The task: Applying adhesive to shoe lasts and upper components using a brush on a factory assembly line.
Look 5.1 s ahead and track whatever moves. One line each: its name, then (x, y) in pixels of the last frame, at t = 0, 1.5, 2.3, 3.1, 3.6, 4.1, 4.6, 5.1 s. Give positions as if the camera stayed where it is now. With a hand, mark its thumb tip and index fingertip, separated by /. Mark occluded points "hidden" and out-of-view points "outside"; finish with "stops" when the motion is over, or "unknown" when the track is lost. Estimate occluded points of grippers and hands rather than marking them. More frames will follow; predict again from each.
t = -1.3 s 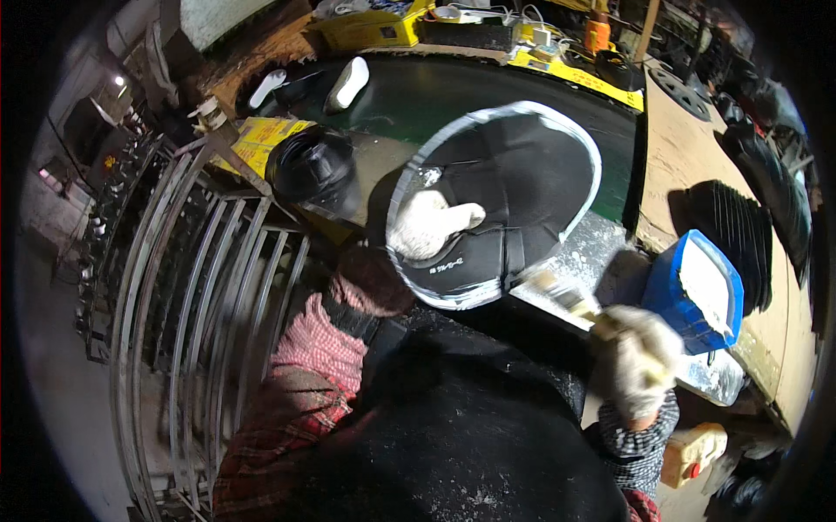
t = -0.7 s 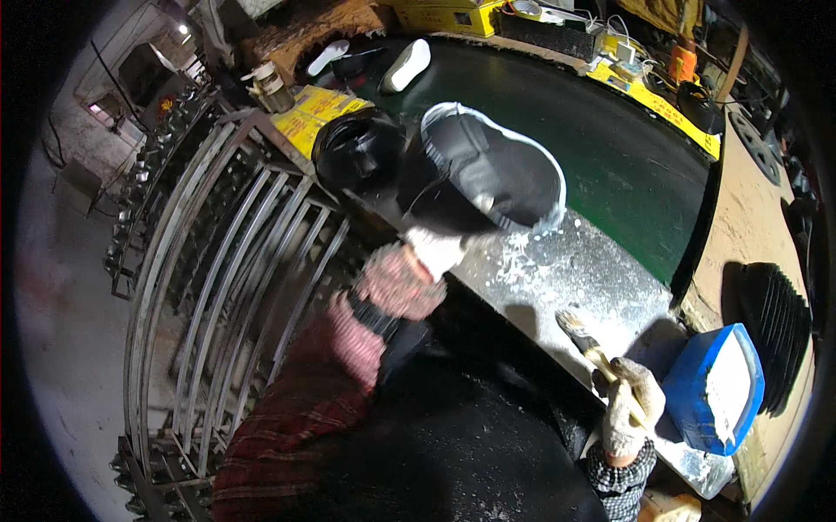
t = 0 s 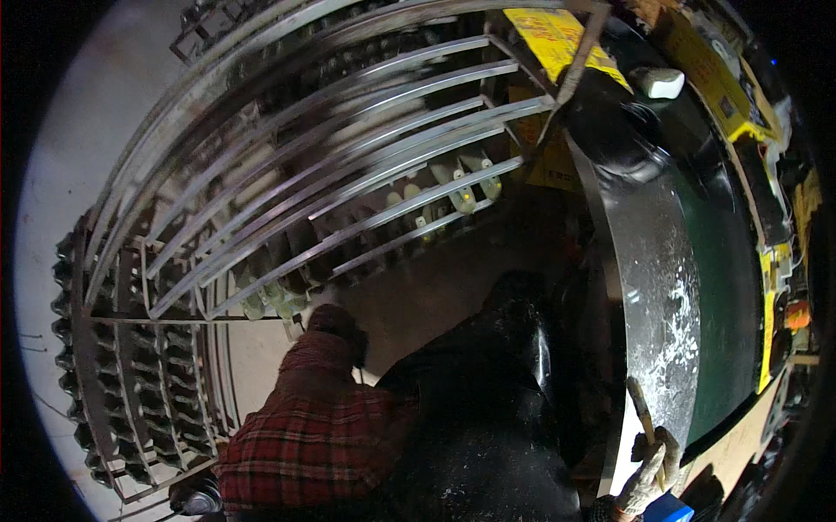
wooden-handled glue brush: (644, 418) outside (673, 424) (620, 461) (699, 404) (619, 449) (701, 377) (655, 462)
shoe last with white insole: (320, 300) (663, 383) (607, 367) (618, 373) (597, 363) (624, 368) (688, 251) (740, 190)
left hand: (353, 273)/(349, 270) (642, 350)/(642, 380) (563, 327)/(566, 388) (595, 332)/(601, 369) (552, 326)/(567, 368) (590, 335)/(599, 376) (661, 254)/(669, 240) (608, 96)/(599, 81)
right hand: (663, 442)/(662, 430) outside (673, 439)/(675, 431) (630, 482)/(627, 468) (699, 425)/(703, 415) (609, 476)/(626, 465) (681, 408)/(706, 396) (652, 482)/(657, 475)

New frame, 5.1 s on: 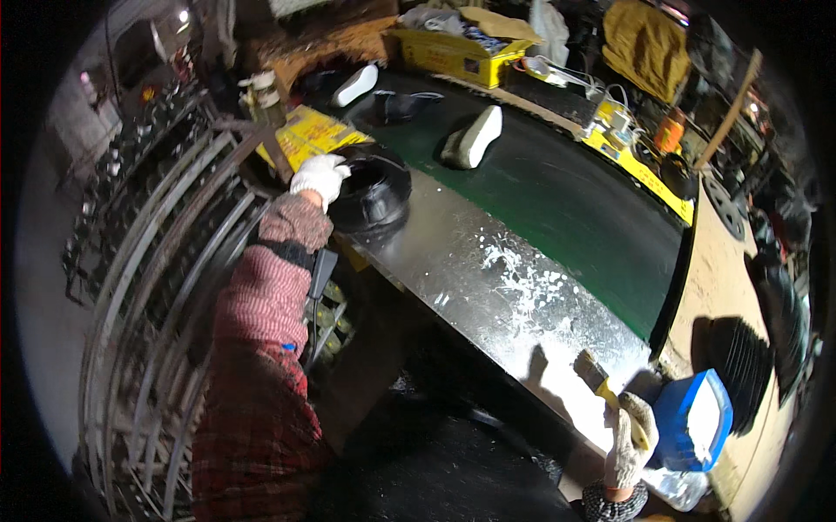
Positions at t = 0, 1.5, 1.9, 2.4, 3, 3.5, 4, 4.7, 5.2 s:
wooden-handled glue brush: (607, 394) (634, 352) (580, 348) (631, 436) (614, 468) (598, 443) (604, 403) (524, 374) (523, 384)
black shoe upper: (366, 185) (484, 333) (527, 342) (549, 316) (537, 370) (495, 333) (477, 148) stops
shoe last with white insole: hidden hidden hidden hidden hidden hidden hidden (248, 468) (270, 431)
left hand: (348, 170)/(340, 162) (498, 376)/(512, 363) (537, 378)/(544, 379) (540, 324)/(545, 337) (538, 414)/(559, 393) (530, 370)/(542, 342) (512, 204)/(514, 192) (278, 438)/(275, 437) (269, 423)/(270, 421)
right hand: (620, 411)/(625, 400) (648, 370)/(648, 358) (571, 383)/(589, 344) (650, 443)/(643, 432) (608, 492)/(627, 469) (619, 453)/(618, 443) (623, 421)/(621, 414) (548, 381)/(557, 373) (549, 394)/(553, 388)

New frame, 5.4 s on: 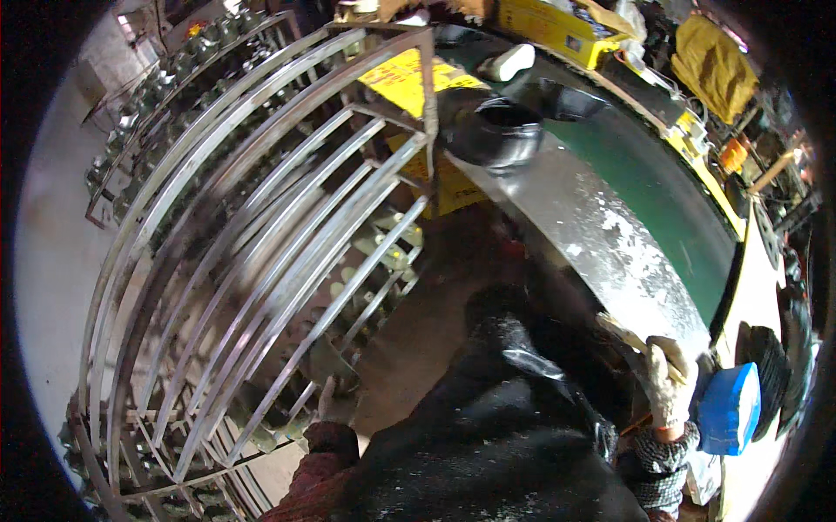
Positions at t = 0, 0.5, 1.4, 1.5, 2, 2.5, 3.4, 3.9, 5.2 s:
wooden-handled glue brush: (636, 342) (771, 423) (683, 302) (683, 309) (662, 363) (665, 374) (649, 330) (670, 345) (734, 464)
shoe last with white insole: (333, 369) (610, 282) (593, 330) (591, 325) (605, 319) (613, 320) (592, 285) (627, 120) (627, 120)
black shoe upper: (494, 130) (494, 130) (494, 130) (494, 130) (494, 130) (494, 130) (494, 130) (494, 130) (635, 303)
left hand: (331, 381)/(343, 374) (525, 337)/(557, 318) (533, 317)/(571, 353) (526, 319)/(564, 356) (553, 309)/(584, 335) (573, 308)/(607, 328) (534, 273)/(575, 293) (521, 96)/(493, 70) (627, 316)/(628, 317)
right hand: (657, 350)/(654, 345) (770, 447)/(770, 438) (686, 318)/(685, 307) (692, 320)/(687, 313) (673, 367)/(673, 358) (673, 397)/(669, 376) (658, 360)/(664, 344) (668, 368)/(677, 353) (738, 474)/(735, 473)

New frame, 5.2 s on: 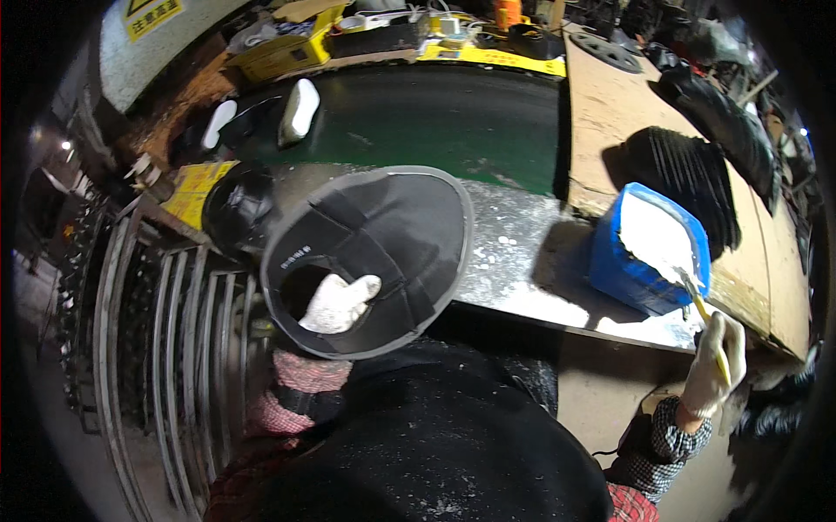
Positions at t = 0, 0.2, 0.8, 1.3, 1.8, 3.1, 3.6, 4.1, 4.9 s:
wooden-handled glue brush: (703, 311) (504, 233) (361, 226) (523, 283) (500, 346) (440, 275) (393, 236) (384, 261) (396, 263)
black shoe upper: (368, 261) (389, 291) (390, 262) (394, 228) (384, 253) (269, 119) stops
left hand: (372, 277)/(375, 276) (393, 301)/(404, 280) (402, 266)/(416, 248) (377, 232)/(389, 241) (390, 271)/(405, 261) (313, 375)/(324, 369) (274, 505)/(277, 510) (282, 500)/(286, 506) (278, 390)/(280, 399)
right hand: (720, 320)/(714, 319) (552, 255)/(545, 234) (373, 246)/(378, 217) (546, 290)/(543, 279) (521, 372)/(512, 351) (481, 274)/(475, 263) (404, 227)/(401, 208) (383, 256)/(399, 247) (402, 259)/(416, 256)

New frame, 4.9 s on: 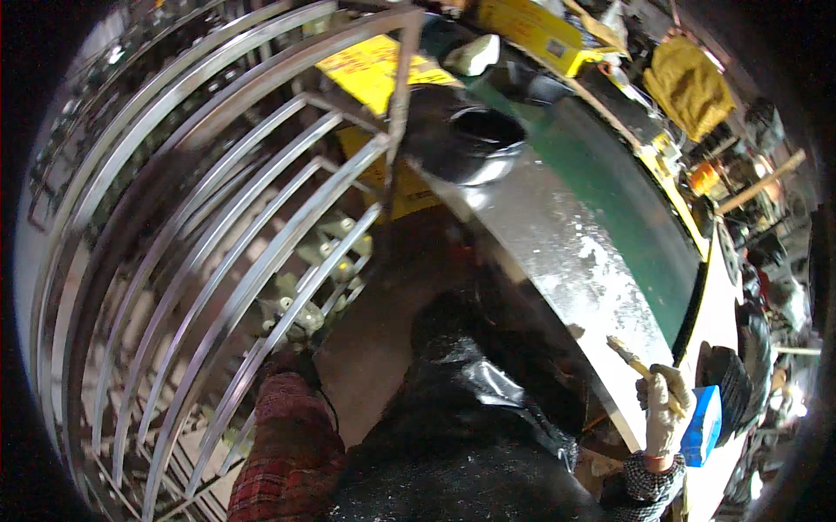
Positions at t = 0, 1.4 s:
wooden-handled glue brush: (637, 365) (709, 464)
shoe last with white insole: (300, 320) (572, 350)
left hand: (296, 323)/(287, 329) (547, 346)/(560, 369)
right hand: (657, 374)/(653, 372) (720, 467)/(715, 464)

